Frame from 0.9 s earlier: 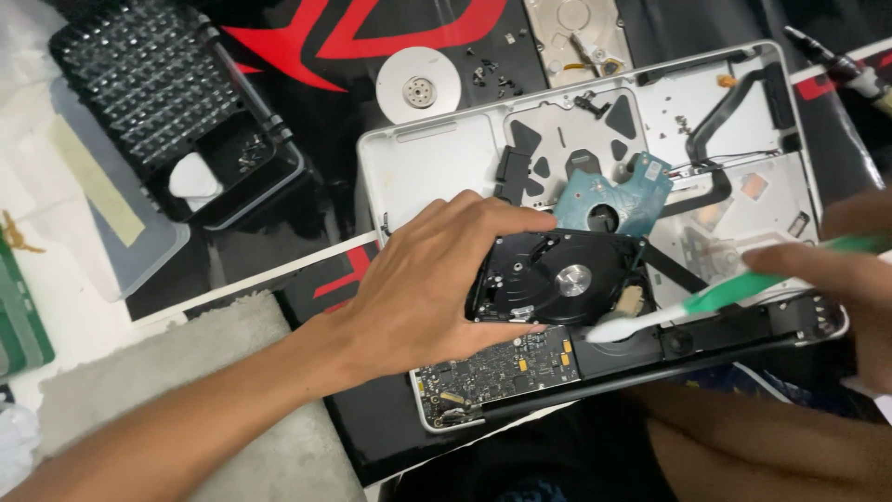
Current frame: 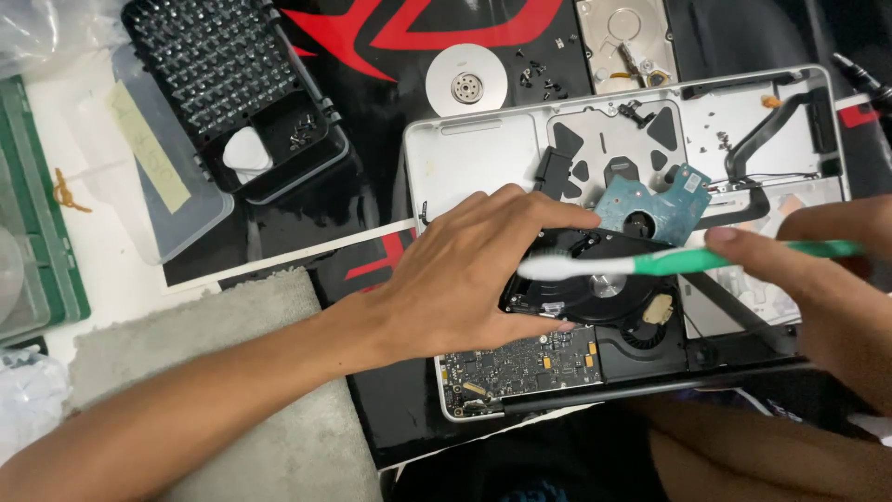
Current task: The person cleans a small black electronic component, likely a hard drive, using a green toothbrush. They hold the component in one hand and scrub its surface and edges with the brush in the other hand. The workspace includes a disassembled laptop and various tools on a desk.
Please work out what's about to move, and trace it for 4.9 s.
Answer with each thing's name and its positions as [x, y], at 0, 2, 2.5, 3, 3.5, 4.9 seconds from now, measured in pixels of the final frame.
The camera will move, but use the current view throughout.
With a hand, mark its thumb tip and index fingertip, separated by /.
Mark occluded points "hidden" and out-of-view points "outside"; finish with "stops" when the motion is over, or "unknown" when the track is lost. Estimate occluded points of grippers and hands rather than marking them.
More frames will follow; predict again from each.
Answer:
green and white toothbrush: [690, 259] [725, 247] [778, 249] [831, 246] [790, 259] [665, 290]
right hand: [769, 265]/[693, 238] [832, 256]/[771, 205] [865, 274]/[826, 223] outside/[879, 225] outside/[856, 230] [822, 261]/[714, 264]

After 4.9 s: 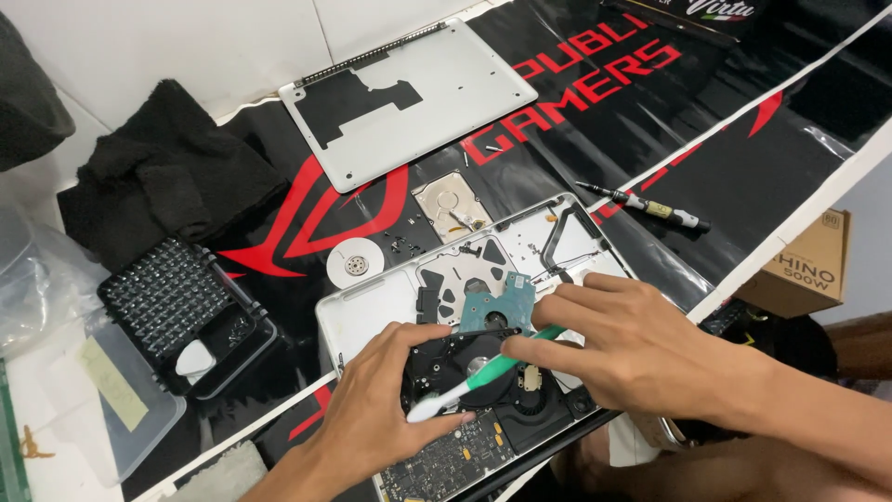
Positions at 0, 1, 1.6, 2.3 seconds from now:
green and white toothbrush: [495, 368] [518, 322] [506, 329] [549, 313]
right hand: [574, 318]/[513, 340] [618, 280]/[541, 295] [582, 300]/[528, 304] [657, 266]/[572, 288]

